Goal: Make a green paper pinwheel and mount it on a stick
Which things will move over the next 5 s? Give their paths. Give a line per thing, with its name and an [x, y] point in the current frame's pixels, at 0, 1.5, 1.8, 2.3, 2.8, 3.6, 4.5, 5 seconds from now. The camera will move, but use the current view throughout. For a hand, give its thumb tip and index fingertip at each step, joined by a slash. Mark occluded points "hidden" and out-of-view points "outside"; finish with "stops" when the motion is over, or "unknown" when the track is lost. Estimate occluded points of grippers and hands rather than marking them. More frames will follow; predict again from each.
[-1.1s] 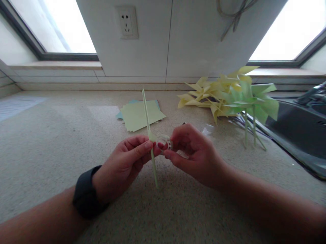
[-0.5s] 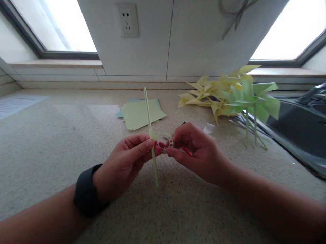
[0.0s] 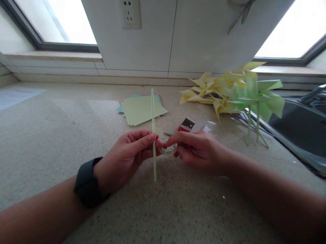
small roll of clear tape: [168, 146] [166, 150] [169, 149] [168, 150] [167, 152] stops
left hand: [157, 136]/[159, 141] [160, 136]/[160, 140] [160, 138]/[159, 141] [159, 138]/[160, 142] [162, 141]/[160, 143] [161, 142]/[160, 144] [162, 141]/[161, 143] [164, 143]/[163, 146]
right hand: [179, 149]/[165, 149] [173, 157]/[172, 165] [175, 150]/[169, 158] [175, 154]/[170, 163] [171, 157]/[174, 165] [175, 155]/[170, 163] stops

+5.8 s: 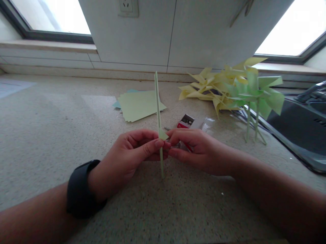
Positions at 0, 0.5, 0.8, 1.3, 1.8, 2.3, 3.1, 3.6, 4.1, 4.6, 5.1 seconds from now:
rolled green paper stick: [159, 126] [158, 128] [156, 129] [158, 131] [159, 132] [157, 132] [157, 136] [158, 136] [161, 137] [157, 133] [157, 133]
left hand: [166, 144]/[166, 145] [163, 139]/[164, 140] [162, 137]/[162, 139] [163, 138]/[165, 140] [164, 139]/[164, 141] [162, 136]/[163, 138] [164, 137]/[162, 138] [164, 137]/[161, 137] [166, 142]/[164, 145] [163, 138]/[161, 139] [162, 140]/[162, 143]
right hand: [169, 153]/[170, 156] [172, 154]/[168, 150] [170, 152]/[169, 150] [170, 151]/[172, 155] [170, 153]/[170, 155] [172, 148]/[167, 146] [173, 144]/[173, 144] [172, 144]/[182, 140] [172, 147]/[183, 150] [178, 143]/[174, 140] [176, 151]/[178, 159]

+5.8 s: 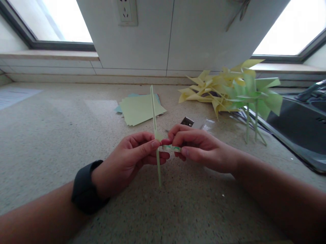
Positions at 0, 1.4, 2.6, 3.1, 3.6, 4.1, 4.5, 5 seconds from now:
left hand: [162, 142]/[159, 143] [166, 148]/[164, 150] [157, 138]/[161, 139] [159, 141]/[163, 142] [160, 145]/[162, 143] [163, 145]/[166, 143] [162, 146]/[165, 144] [159, 138]/[160, 139]
right hand: [179, 153]/[181, 159] [181, 154]/[176, 156] [178, 154]/[176, 152] [177, 152]/[180, 151] [174, 146]/[182, 145] [172, 147]/[179, 146] [172, 149]/[178, 148] [170, 150]/[170, 138]

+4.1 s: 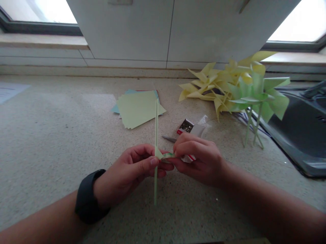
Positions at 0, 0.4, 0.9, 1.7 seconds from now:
left hand: [162, 160]/[164, 159] [160, 160]/[163, 158] [158, 153]/[159, 153] [161, 155]/[161, 156]
right hand: [171, 161]/[178, 162] [171, 163]/[177, 164] [169, 163]/[169, 153] [178, 154]/[173, 151]

